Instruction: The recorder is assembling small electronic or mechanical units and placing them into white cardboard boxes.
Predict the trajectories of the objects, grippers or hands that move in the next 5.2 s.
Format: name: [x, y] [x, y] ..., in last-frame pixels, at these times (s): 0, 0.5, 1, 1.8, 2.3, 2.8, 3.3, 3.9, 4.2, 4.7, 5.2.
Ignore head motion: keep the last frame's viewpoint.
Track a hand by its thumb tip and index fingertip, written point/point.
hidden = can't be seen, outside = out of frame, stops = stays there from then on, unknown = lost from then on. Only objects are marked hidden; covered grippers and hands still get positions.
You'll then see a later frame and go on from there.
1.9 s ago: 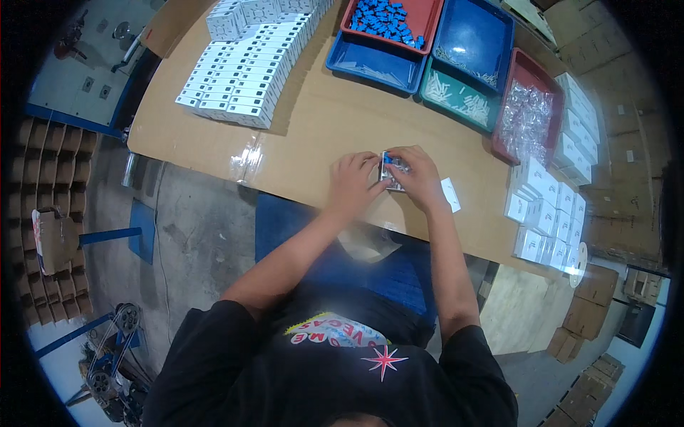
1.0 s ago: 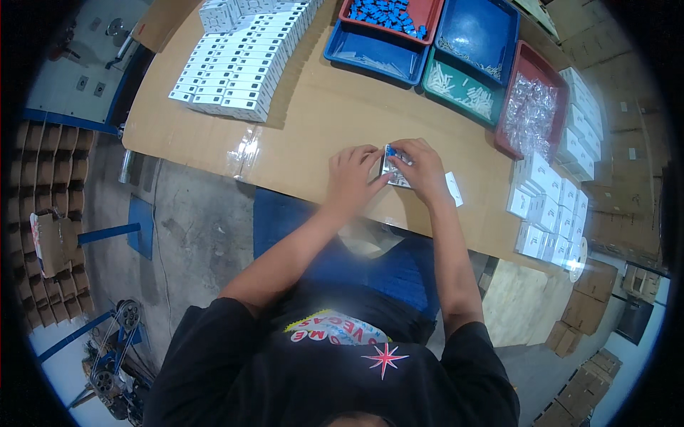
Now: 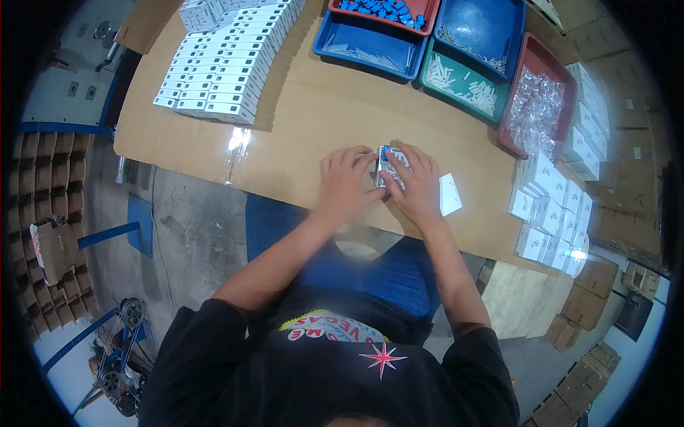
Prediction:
white box tray with small parts: [392, 167] [393, 169] [389, 159] [378, 186] [367, 190] [362, 193] [374, 184] [377, 190] [370, 187] [368, 214] [369, 221]
white printed box lid: [449, 194] [449, 194] [438, 201] [440, 201] [393, 209] [388, 205] [387, 215] [398, 216] [404, 201] [377, 193] [376, 208]
left hand: [380, 190]/[375, 157] [384, 190]/[378, 148] [382, 183]/[369, 137] [368, 188]/[377, 165] [363, 173]/[386, 163] [361, 174]/[388, 166] [354, 170]/[385, 163] [357, 170]/[383, 164] [351, 167]/[377, 161] [352, 168]/[389, 169] [361, 174]/[390, 178]
right hand: [384, 176]/[389, 156] [387, 174]/[390, 154] [434, 201]/[454, 185] [472, 193]/[441, 179] [376, 230]/[398, 181] [378, 229]/[389, 186] [382, 228]/[398, 188] [406, 192]/[407, 188] [425, 195]/[421, 184] [385, 205]/[400, 188] [377, 228]/[388, 180]

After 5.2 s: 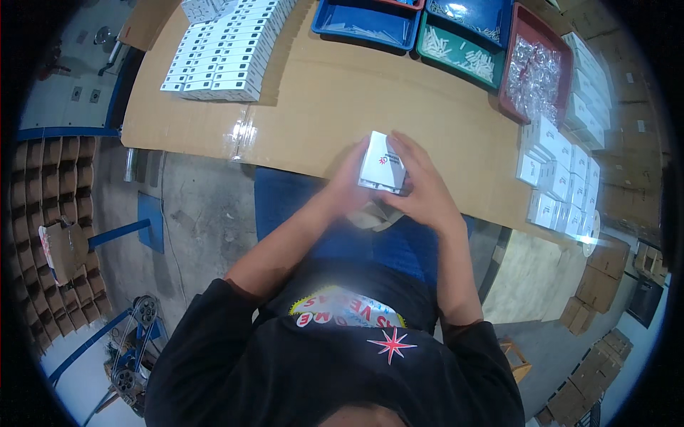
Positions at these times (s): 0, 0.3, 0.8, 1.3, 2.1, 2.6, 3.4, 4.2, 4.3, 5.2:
white box tray with small parts: [377, 186] [363, 167] hidden hidden [391, 158] [384, 150] [384, 156] [396, 159] [395, 160] [395, 170]
white printed box lid: [383, 163] [383, 162] [380, 165] [383, 168] [389, 180] [381, 173] [381, 176] [391, 181] stops
left hand: [366, 139]/[395, 143] [363, 134]/[397, 142] [361, 133]/[396, 144] [382, 163]/[392, 152] [387, 168]/[399, 157] [376, 158]/[387, 152] [382, 183]/[386, 167] [380, 165]/[383, 160] [379, 167]/[382, 161] [382, 183]/[378, 171]
right hand: [386, 190]/[393, 141] [385, 190]/[392, 141] [381, 192]/[390, 143] [380, 194]/[393, 146] [406, 169]/[404, 158] [387, 189]/[388, 169] [392, 187]/[392, 172] [412, 170]/[400, 160] [412, 170]/[400, 159] [401, 185]/[406, 164]

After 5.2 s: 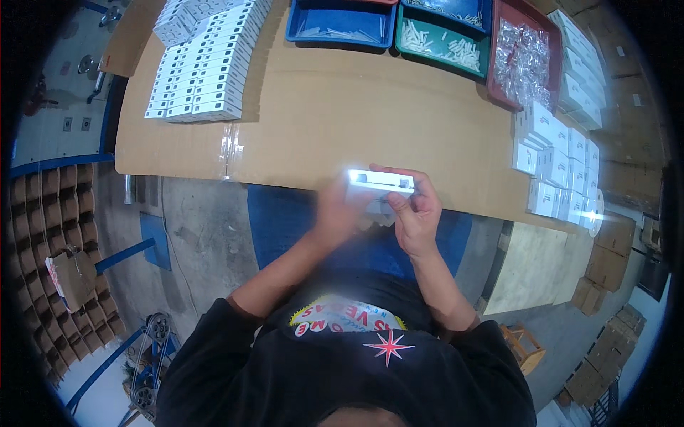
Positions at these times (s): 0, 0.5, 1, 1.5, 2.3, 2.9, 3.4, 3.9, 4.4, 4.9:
white box tray with small parts: [382, 177] [381, 169] [379, 169] [376, 174] [377, 180] [380, 178] [384, 180] [384, 165] [372, 141] [324, 124]
white printed box lid: [379, 192] [374, 188] [374, 188] [373, 190] [377, 194] [379, 191] [382, 192] [381, 184] [374, 159] [322, 140]
left hand: [369, 192]/[365, 178] [373, 181]/[369, 169] [374, 180]/[367, 171] [373, 189]/[369, 171] [377, 195]/[372, 173] [375, 192]/[369, 173] [379, 192]/[371, 175] [364, 169]/[371, 162] [356, 160]/[361, 147] [292, 188]/[298, 166]
right hand: [388, 193]/[393, 170] [385, 184]/[399, 171] [382, 184]/[388, 174] [380, 190]/[392, 177] [386, 196]/[402, 186] [388, 194]/[407, 189] [387, 193]/[392, 175] [386, 184]/[389, 161] [381, 167]/[394, 157] [323, 150]/[331, 132]

